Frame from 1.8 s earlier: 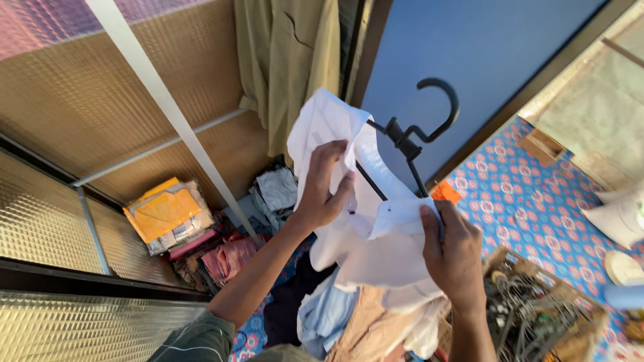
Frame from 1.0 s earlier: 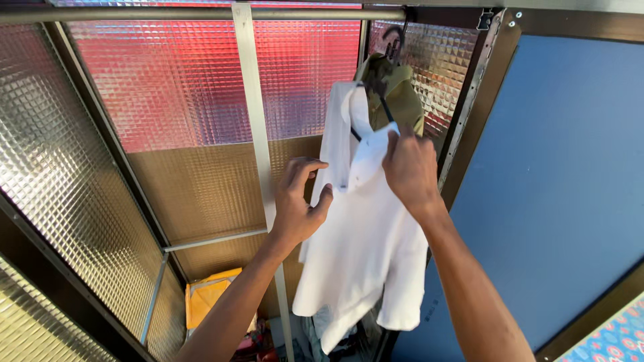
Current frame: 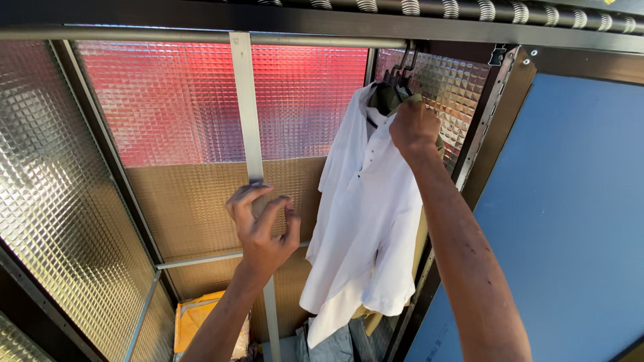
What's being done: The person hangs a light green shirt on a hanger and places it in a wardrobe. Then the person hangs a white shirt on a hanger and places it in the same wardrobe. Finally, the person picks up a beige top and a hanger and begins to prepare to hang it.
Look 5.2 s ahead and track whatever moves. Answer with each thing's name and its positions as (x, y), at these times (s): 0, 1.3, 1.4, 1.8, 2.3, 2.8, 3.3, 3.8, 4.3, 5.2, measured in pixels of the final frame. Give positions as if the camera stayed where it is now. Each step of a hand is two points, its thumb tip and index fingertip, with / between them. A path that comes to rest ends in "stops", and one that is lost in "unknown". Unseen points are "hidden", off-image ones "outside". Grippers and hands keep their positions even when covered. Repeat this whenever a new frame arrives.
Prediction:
left hand: (285, 209)/(288, 201) (294, 231)/(296, 219) (298, 237)/(300, 226) (314, 330)/(320, 316) outside outside outside outside outside outside
right hand: (403, 119)/(406, 115) (363, 154)/(360, 133) (361, 179)/(358, 156) (341, 324)/(334, 298) outside outside outside outside outside outside

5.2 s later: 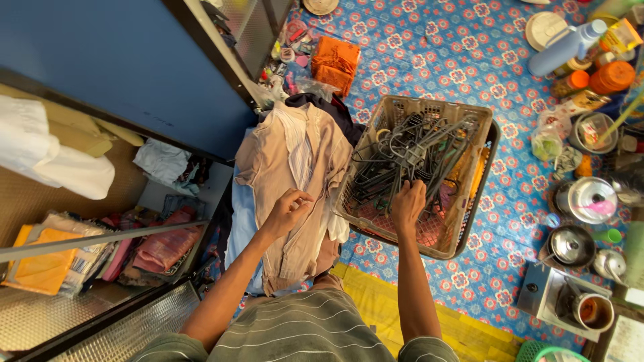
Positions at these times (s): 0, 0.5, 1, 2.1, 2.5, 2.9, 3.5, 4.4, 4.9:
black plastic hanger: (418, 166) (359, 152) (289, 213) (323, 179) (302, 187) (277, 197) (268, 294) (235, 258) (274, 265)
beige top with striped panel: (297, 186) (297, 186) (297, 186) (279, 202) (275, 219) (267, 221) (250, 179) (249, 215) (246, 204)
left hand: (309, 206)/(312, 202) (250, 211)/(255, 207) (219, 197)/(219, 189) (217, 196)/(214, 196) (184, 237)/(185, 235) (145, 238)/(153, 232) (9, 181)/(15, 183) (130, 220)/(139, 208) (76, 233)/(74, 242)
right hand: (407, 180)/(410, 187) (338, 196)/(343, 201) (292, 231)/(293, 243) (296, 204)/(310, 203) (213, 203)/(237, 173) (249, 213)/(264, 204) (223, 269)/(234, 279) (200, 272)/(207, 278) (231, 266)/(233, 275)

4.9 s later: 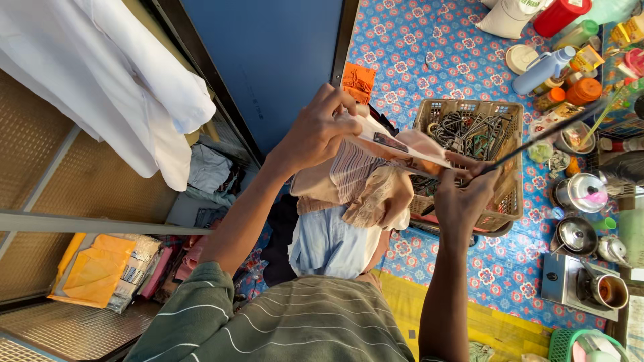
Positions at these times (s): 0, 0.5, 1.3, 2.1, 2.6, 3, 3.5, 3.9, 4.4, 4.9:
black plastic hanger: (543, 136) (494, 137) (457, 177) (415, 174) (395, 159) (372, 145) (371, 146) (334, 135) (312, 108) (311, 118)
beige top with striped panel: (362, 171) (366, 177) (334, 172) (328, 184) (327, 181) (326, 178) (323, 177) (318, 174) (312, 167) (313, 171)
left hand: (347, 124)/(360, 125) (350, 116)/(345, 120) (326, 104)/(325, 103) (320, 105)/(321, 104) (334, 121)/(339, 113) (347, 122)/(352, 113) (346, 135)/(349, 120) (316, 127)/(312, 124) (301, 103)/(294, 108) (297, 113)/(294, 119)
right hand: (455, 169)/(471, 169) (449, 178)/(468, 173) (480, 208)/(474, 230) (459, 201)/(465, 216) (434, 178)/(446, 192) (406, 155)/(418, 171) (395, 158)/(403, 174) (421, 137)/(411, 123) (412, 122)/(401, 112) (355, 125)/(357, 112)

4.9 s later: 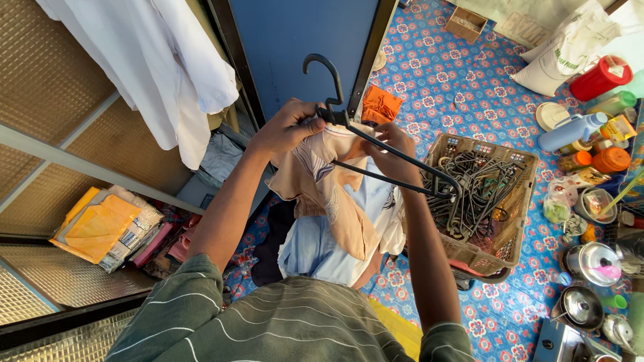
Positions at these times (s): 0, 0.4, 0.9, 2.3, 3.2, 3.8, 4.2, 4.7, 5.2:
black plastic hanger: (337, 131) (324, 128) (328, 133) (290, 92) (286, 121) (303, 129) (305, 135) (305, 128) (299, 123)
beige top with striped panel: (327, 181) (330, 178) (342, 180) (319, 168) (325, 184) (329, 189) stops
left hand: (325, 123)/(320, 129) (314, 120)/(308, 122) (322, 124)/(315, 127) (308, 74)/(295, 83) (295, 98)/(283, 106) (313, 111)/(294, 117) (312, 125)/(292, 124) (310, 117)/(289, 117) (303, 116)/(287, 118)
right hand: (375, 146)/(379, 134) (395, 174)/(400, 164) (404, 182)/(408, 173) (414, 174)/(419, 162) (373, 190)/(366, 167) (383, 188)/(385, 171) (386, 192)/(388, 178) (379, 176)/(408, 168) (382, 186)/(386, 179)

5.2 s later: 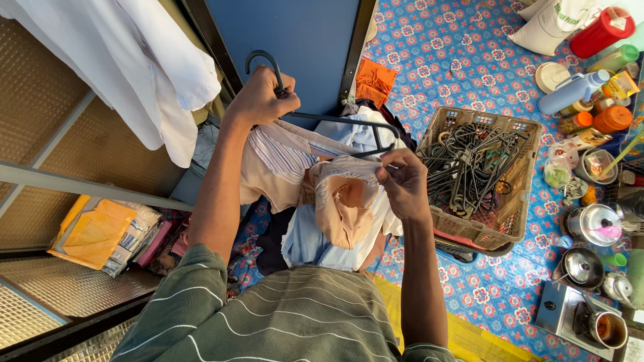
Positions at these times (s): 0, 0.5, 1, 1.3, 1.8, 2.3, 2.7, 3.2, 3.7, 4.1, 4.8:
black plastic hanger: (288, 111) (291, 119) (328, 116) (304, 92) (300, 195) (300, 154) (295, 113) (305, 135) (307, 131) (306, 139) (286, 201)
beige top with striped panel: (320, 181) (319, 183) (317, 203) (337, 192) (349, 186) (355, 168) (377, 144) (364, 153) (361, 153) (363, 154) (366, 158)
left hand: (291, 102)/(275, 105) (294, 115)/(276, 118) (324, 71)/(305, 95) (282, 56)/(271, 84) (318, 173)/(306, 158) (313, 133)/(310, 128) (311, 85)/(310, 73) (312, 104)/(317, 97) (316, 102)/(319, 94) (317, 111)/(323, 99) (317, 183)/(303, 180)
right hand: (378, 171)/(382, 163) (378, 168)/(379, 170) (342, 185)/(338, 167) (402, 171)/(393, 174) (421, 165)/(414, 163) (409, 169)/(422, 155) (458, 126)/(464, 123) (429, 141)/(435, 142) (438, 151)/(412, 119) (410, 170)/(408, 112) (405, 156)/(418, 102)

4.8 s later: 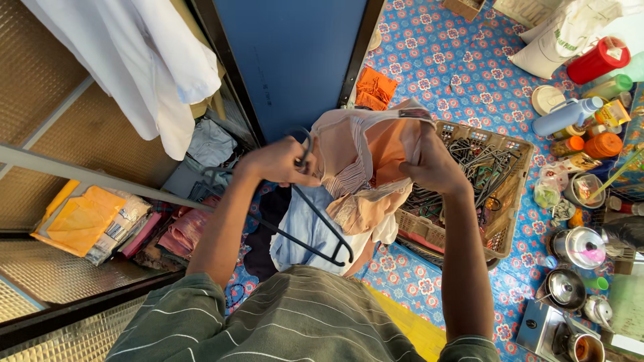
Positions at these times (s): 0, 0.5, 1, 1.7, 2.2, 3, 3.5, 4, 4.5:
black plastic hanger: (282, 201) (302, 226) (310, 224) (295, 229) (291, 210) (300, 204) stops
beige top with striped panel: (364, 163) (396, 136) (436, 147) (380, 151) (406, 152) (456, 125) (421, 145) (410, 161) (384, 176)
left hand: (314, 185)/(300, 181) (318, 205)/(303, 212) (325, 196)/(309, 198) (304, 217)/(282, 203) (292, 192)/(276, 188) (439, 164)/(433, 152) (416, 137)/(421, 138) (397, 161)/(404, 161) (396, 200)/(390, 193)
right hand: (402, 164)/(419, 111) (443, 144)/(472, 87) (493, 166)/(549, 90) (414, 162)/(449, 105) (454, 172)/(524, 120) (515, 132)/(532, 52) (449, 97)/(469, 72) (415, 168)/(420, 162) (395, 197)/(401, 192)

